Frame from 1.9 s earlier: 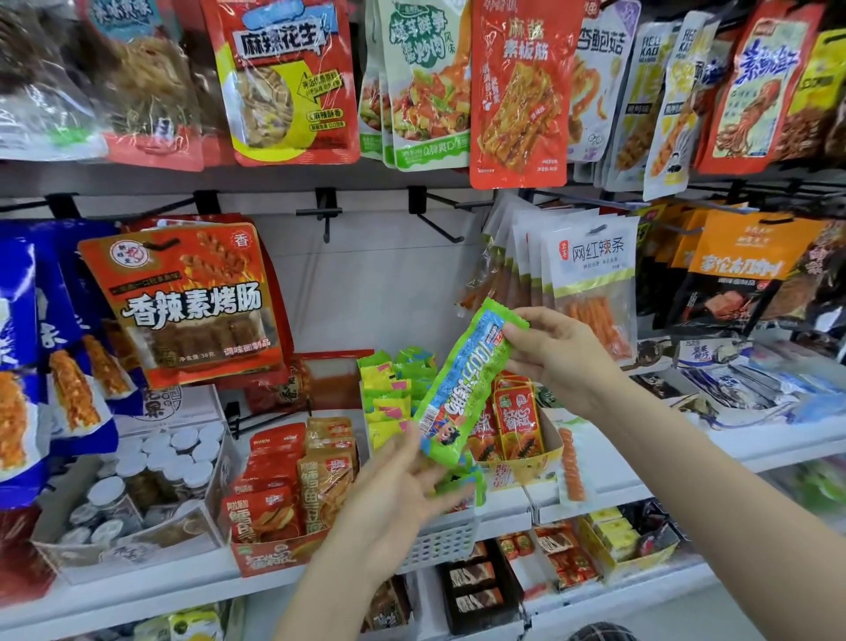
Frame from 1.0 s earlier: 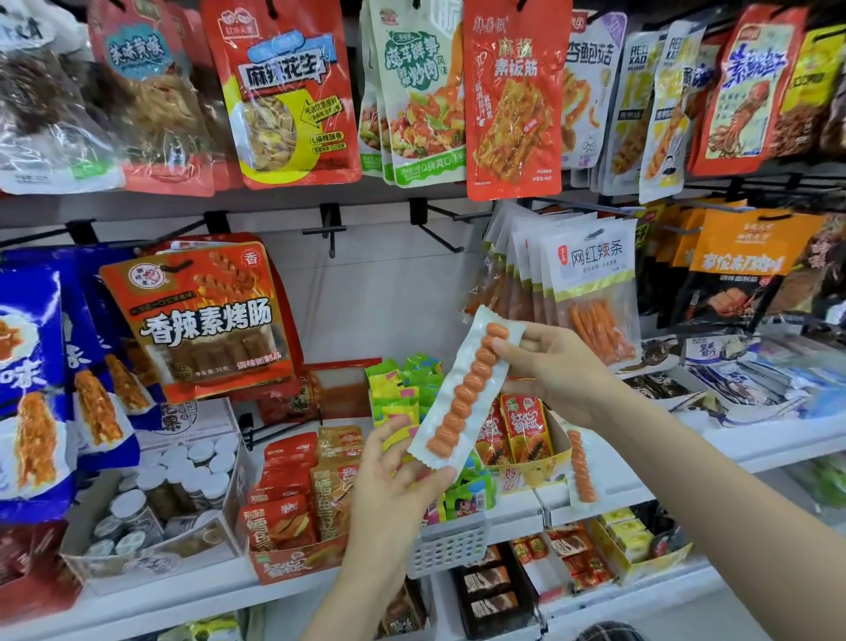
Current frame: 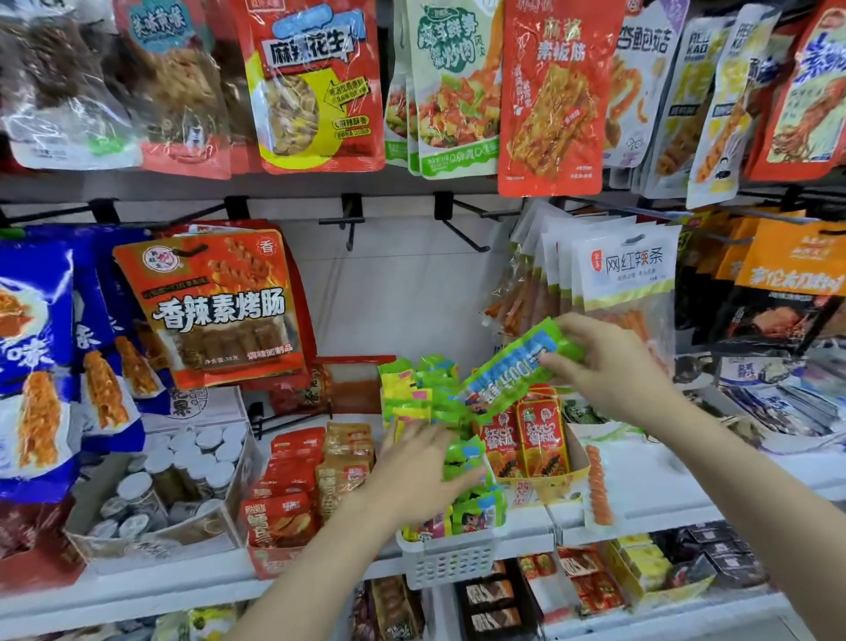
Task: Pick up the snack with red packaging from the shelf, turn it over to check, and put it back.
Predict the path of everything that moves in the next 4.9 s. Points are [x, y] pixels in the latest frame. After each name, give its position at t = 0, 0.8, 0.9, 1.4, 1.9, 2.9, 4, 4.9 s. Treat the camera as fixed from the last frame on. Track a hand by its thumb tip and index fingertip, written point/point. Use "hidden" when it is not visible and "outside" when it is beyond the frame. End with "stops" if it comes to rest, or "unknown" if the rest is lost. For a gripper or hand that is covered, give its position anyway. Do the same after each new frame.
green sausage snack packet: [513, 370] [452, 408] hidden hidden hidden hidden hidden hidden
green sausage snack packet: hidden hidden hidden [443, 422] [503, 375] [481, 403] [484, 393] [494, 364]
left hand: [484, 467]/[459, 435] [471, 480]/[461, 456] [471, 480]/[463, 458] [463, 479]/[463, 463] [476, 463]/[445, 416] [424, 425]/[467, 428] [465, 442]/[482, 435] [484, 452]/[452, 424]
right hand: [536, 355]/[543, 328] [457, 395]/[457, 397] [449, 411]/[455, 402] [439, 422]/[450, 419] [540, 333]/[542, 337] [541, 348]/[535, 347] [515, 345]/[504, 322] [527, 348]/[531, 322]

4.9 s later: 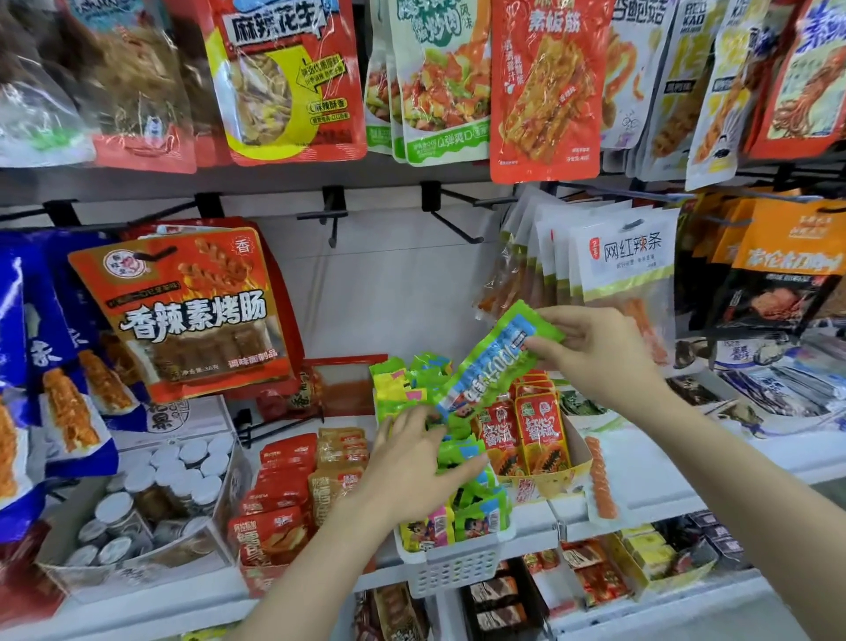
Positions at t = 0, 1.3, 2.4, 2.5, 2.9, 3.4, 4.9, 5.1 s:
green sausage snack packet: [492, 362] [447, 412] hidden hidden hidden hidden hidden hidden
green sausage snack packet: hidden hidden [557, 349] [556, 347] [503, 377] [483, 379] [494, 371] [524, 338]
left hand: [485, 455]/[449, 425] [466, 474]/[447, 451] [471, 436]/[442, 391] [457, 412]/[442, 385] [477, 446]/[453, 424] [428, 424]/[462, 420] [446, 405]/[419, 353] [446, 424]/[431, 384]
right hand: [526, 344]/[529, 316] [458, 394]/[451, 390] [586, 298]/[596, 294] [585, 293]/[593, 290] [539, 317]/[541, 315] [532, 319]/[528, 319] [527, 342]/[537, 318] [543, 324]/[554, 300]

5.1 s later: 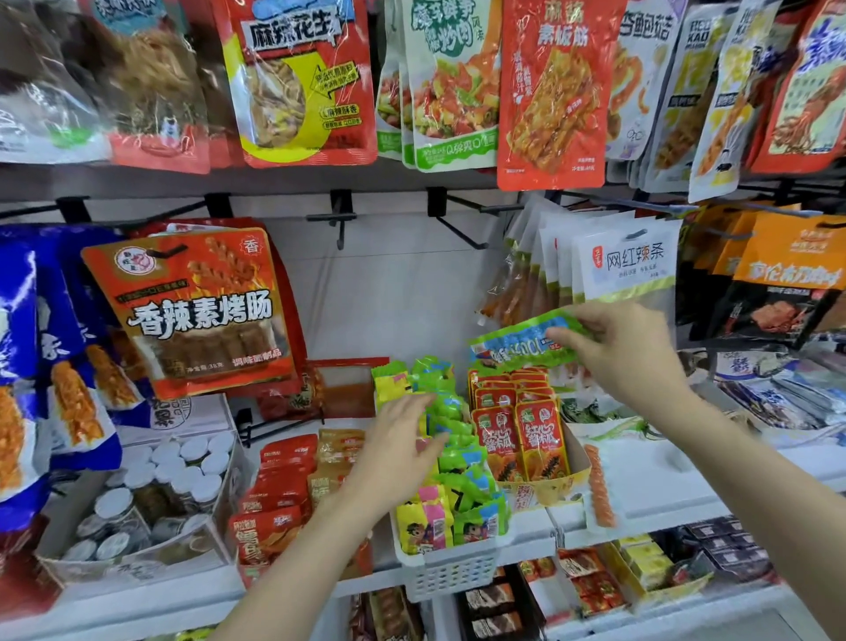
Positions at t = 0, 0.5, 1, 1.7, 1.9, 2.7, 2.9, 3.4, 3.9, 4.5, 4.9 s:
green sausage snack packet: [526, 344] [473, 397] [449, 425] hidden hidden hidden hidden hidden hidden hidden hidden
green sausage snack packet: hidden hidden hidden [441, 418] [452, 403] [497, 398] [493, 403] [490, 400] [488, 417] [489, 376] [485, 363]
left hand: [447, 427]/[433, 388] [468, 459]/[453, 436] [463, 460]/[454, 444] [461, 459]/[451, 445] [459, 459]/[451, 442] [466, 456]/[468, 454] [448, 454]/[432, 474] [458, 464]/[482, 448] [471, 503]/[450, 435] [456, 441]/[469, 420] [453, 419]/[440, 389]
right hand: [546, 330]/[557, 307] [481, 371]/[483, 354] [454, 425]/[453, 415] [438, 422]/[444, 409] [465, 384]/[478, 387] [535, 327]/[536, 328] [536, 333]/[538, 337] [535, 333]/[531, 330] [512, 366]/[508, 323] [528, 308]/[506, 281] [509, 316]/[507, 309]

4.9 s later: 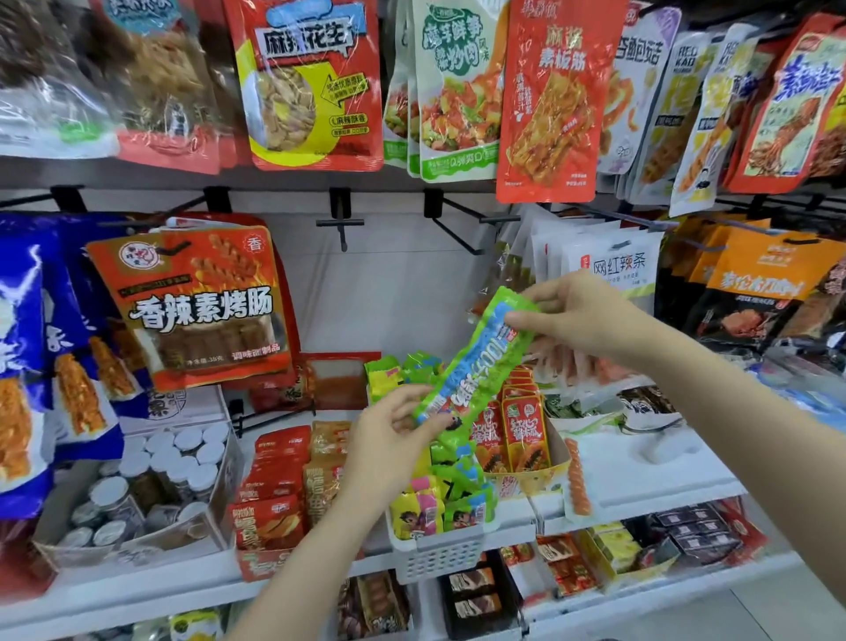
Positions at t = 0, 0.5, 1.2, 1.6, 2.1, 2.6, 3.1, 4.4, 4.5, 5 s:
green sausage snack packet: [478, 363] [475, 340] [436, 406] hidden hidden hidden hidden hidden hidden hidden
green sausage snack packet: hidden hidden hidden [433, 398] [482, 342] [495, 372] [470, 374] [475, 389] [480, 386] [499, 344]
left hand: [447, 415]/[435, 386] [469, 435]/[433, 402] [454, 456]/[437, 432] [453, 450]/[433, 438] [452, 430]/[437, 420] [454, 439]/[435, 434] [413, 415]/[452, 410] [435, 442]/[427, 407] [440, 433]/[433, 398] [450, 399]/[429, 373]
right hand: [502, 320]/[500, 312] [499, 310]/[502, 296] [436, 412]/[437, 405] [433, 405]/[441, 391] [502, 315]/[511, 310] [550, 320]/[547, 312] [531, 320]/[532, 304] [526, 320]/[501, 322] [517, 342]/[507, 341] [528, 318]/[527, 307]

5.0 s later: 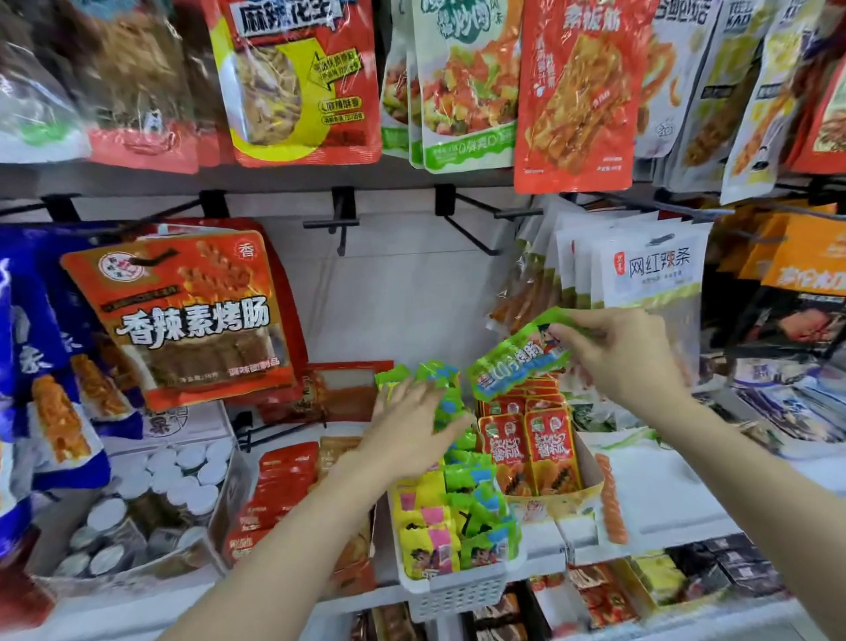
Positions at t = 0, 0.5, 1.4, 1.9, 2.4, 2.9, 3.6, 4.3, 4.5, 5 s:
green sausage snack packet: [521, 355] [466, 376] [445, 406] hidden hidden hidden hidden hidden hidden hidden
green sausage snack packet: hidden hidden hidden [497, 337] [522, 402] [515, 395] [501, 416] [489, 418] [489, 409] [519, 344]
left hand: [467, 415]/[443, 385] [460, 448]/[447, 431] [459, 455]/[448, 433] [456, 449]/[446, 431] [483, 486]/[467, 483] [430, 465]/[472, 474] [503, 510]/[457, 436] [481, 486]/[456, 436] [472, 461]/[451, 420] [466, 418]/[441, 375]
right hand: [554, 326]/[552, 313] [489, 335]/[486, 328] [443, 411]/[448, 401] [526, 295]/[544, 295] [575, 316]/[573, 316] [578, 310]/[575, 307] [544, 364]/[532, 317] [566, 329]/[529, 329] [533, 351]/[522, 342] [549, 318]/[547, 303]

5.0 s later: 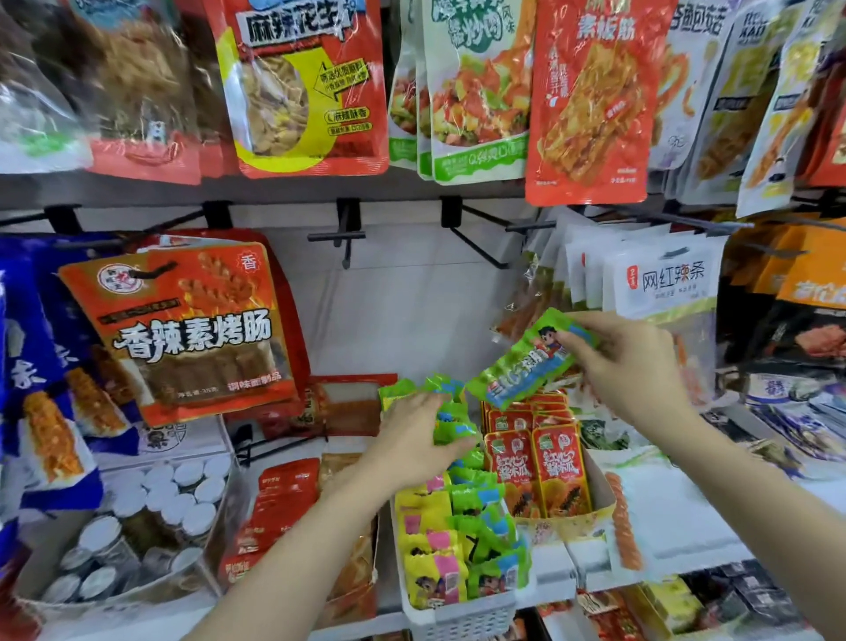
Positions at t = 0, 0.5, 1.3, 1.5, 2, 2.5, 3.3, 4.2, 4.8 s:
green sausage snack packet: [529, 359] [463, 402] [444, 417] hidden hidden hidden hidden hidden hidden
green sausage snack packet: hidden hidden hidden [443, 406] [509, 380] [536, 408] [493, 431] [494, 428] [522, 357]
left hand: [473, 435]/[447, 390] [468, 466]/[451, 447] [466, 463]/[457, 445] [464, 462]/[456, 445] [468, 458]/[456, 435] [508, 470]/[496, 437] [458, 492]/[484, 466] [452, 457]/[505, 473] [441, 437]/[420, 391]
right hand: [559, 333]/[557, 317] [467, 368]/[467, 358] [445, 415]/[450, 395] [439, 417]/[447, 402] [550, 350]/[566, 347] [580, 329]/[585, 322] [553, 340]/[545, 342] [534, 367]/[513, 342] [548, 335]/[545, 289]

